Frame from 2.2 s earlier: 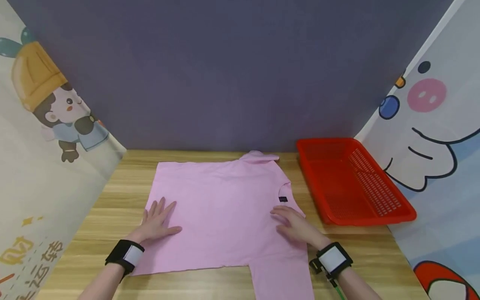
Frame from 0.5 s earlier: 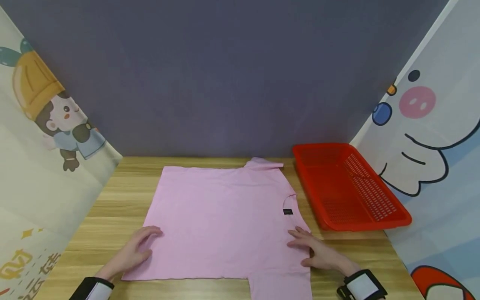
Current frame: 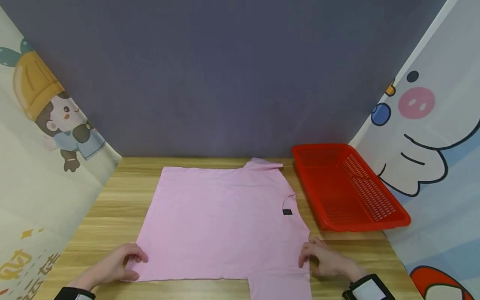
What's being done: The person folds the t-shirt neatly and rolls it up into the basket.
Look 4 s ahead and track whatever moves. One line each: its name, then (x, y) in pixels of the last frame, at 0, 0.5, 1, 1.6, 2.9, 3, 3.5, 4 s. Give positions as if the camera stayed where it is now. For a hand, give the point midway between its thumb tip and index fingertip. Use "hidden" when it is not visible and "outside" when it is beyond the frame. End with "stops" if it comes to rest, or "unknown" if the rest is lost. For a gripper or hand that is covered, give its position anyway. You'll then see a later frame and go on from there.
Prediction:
pink t-shirt: (223, 224) (222, 224) (222, 224) (220, 226) (221, 216) (221, 214) stops
left hand: (142, 274) (132, 281) (129, 278) (125, 277) (122, 247) (124, 242) (134, 227) (140, 225)
right hand: (310, 272) (308, 274) (307, 269) (309, 269) (307, 233) (306, 230) (302, 221) (299, 223)

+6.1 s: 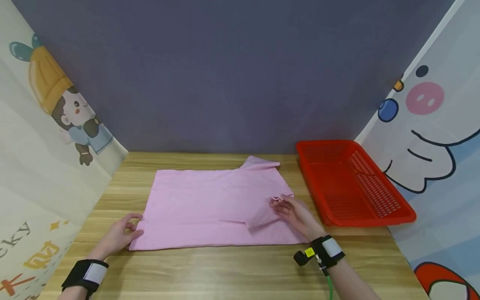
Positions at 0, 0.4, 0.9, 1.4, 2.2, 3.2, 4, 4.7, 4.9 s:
pink t-shirt: (221, 208) (221, 207) (220, 208) (220, 209) (220, 213) (223, 213) (225, 221) stops
left hand: (142, 228) (142, 229) (142, 226) (141, 229) (141, 228) (175, 213) (179, 223) (166, 186) (166, 182)
right hand: (283, 201) (275, 196) (304, 229) (301, 230) (303, 233) (275, 218) (279, 232) (279, 193) (281, 190)

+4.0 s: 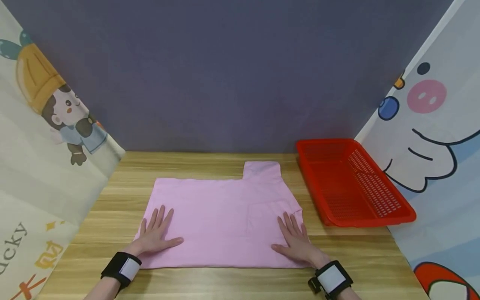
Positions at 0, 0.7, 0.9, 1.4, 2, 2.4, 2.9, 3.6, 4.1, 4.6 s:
left hand: (177, 225) (163, 187) (163, 183) (161, 180) (154, 182) (156, 181) (154, 180) (151, 174) (150, 172) (148, 180)
right hand: (278, 233) (278, 193) (279, 190) (283, 183) (283, 177) (287, 182) (286, 181) (285, 175) (286, 176) (289, 181)

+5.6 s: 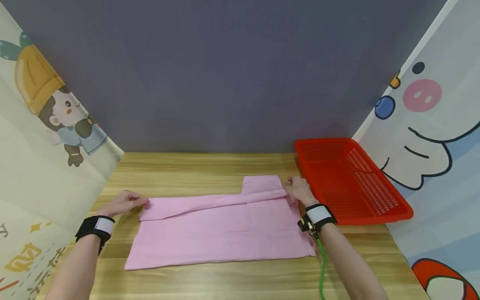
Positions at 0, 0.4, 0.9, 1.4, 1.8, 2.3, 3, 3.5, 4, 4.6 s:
left hand: (149, 206) (163, 206) (157, 205) (157, 205) (156, 205) (149, 204) (145, 207) (148, 208) (153, 211) (186, 214)
right hand: (288, 185) (283, 183) (280, 183) (271, 168) (264, 178) (283, 225) (290, 197) (291, 187) (293, 184) (280, 207)

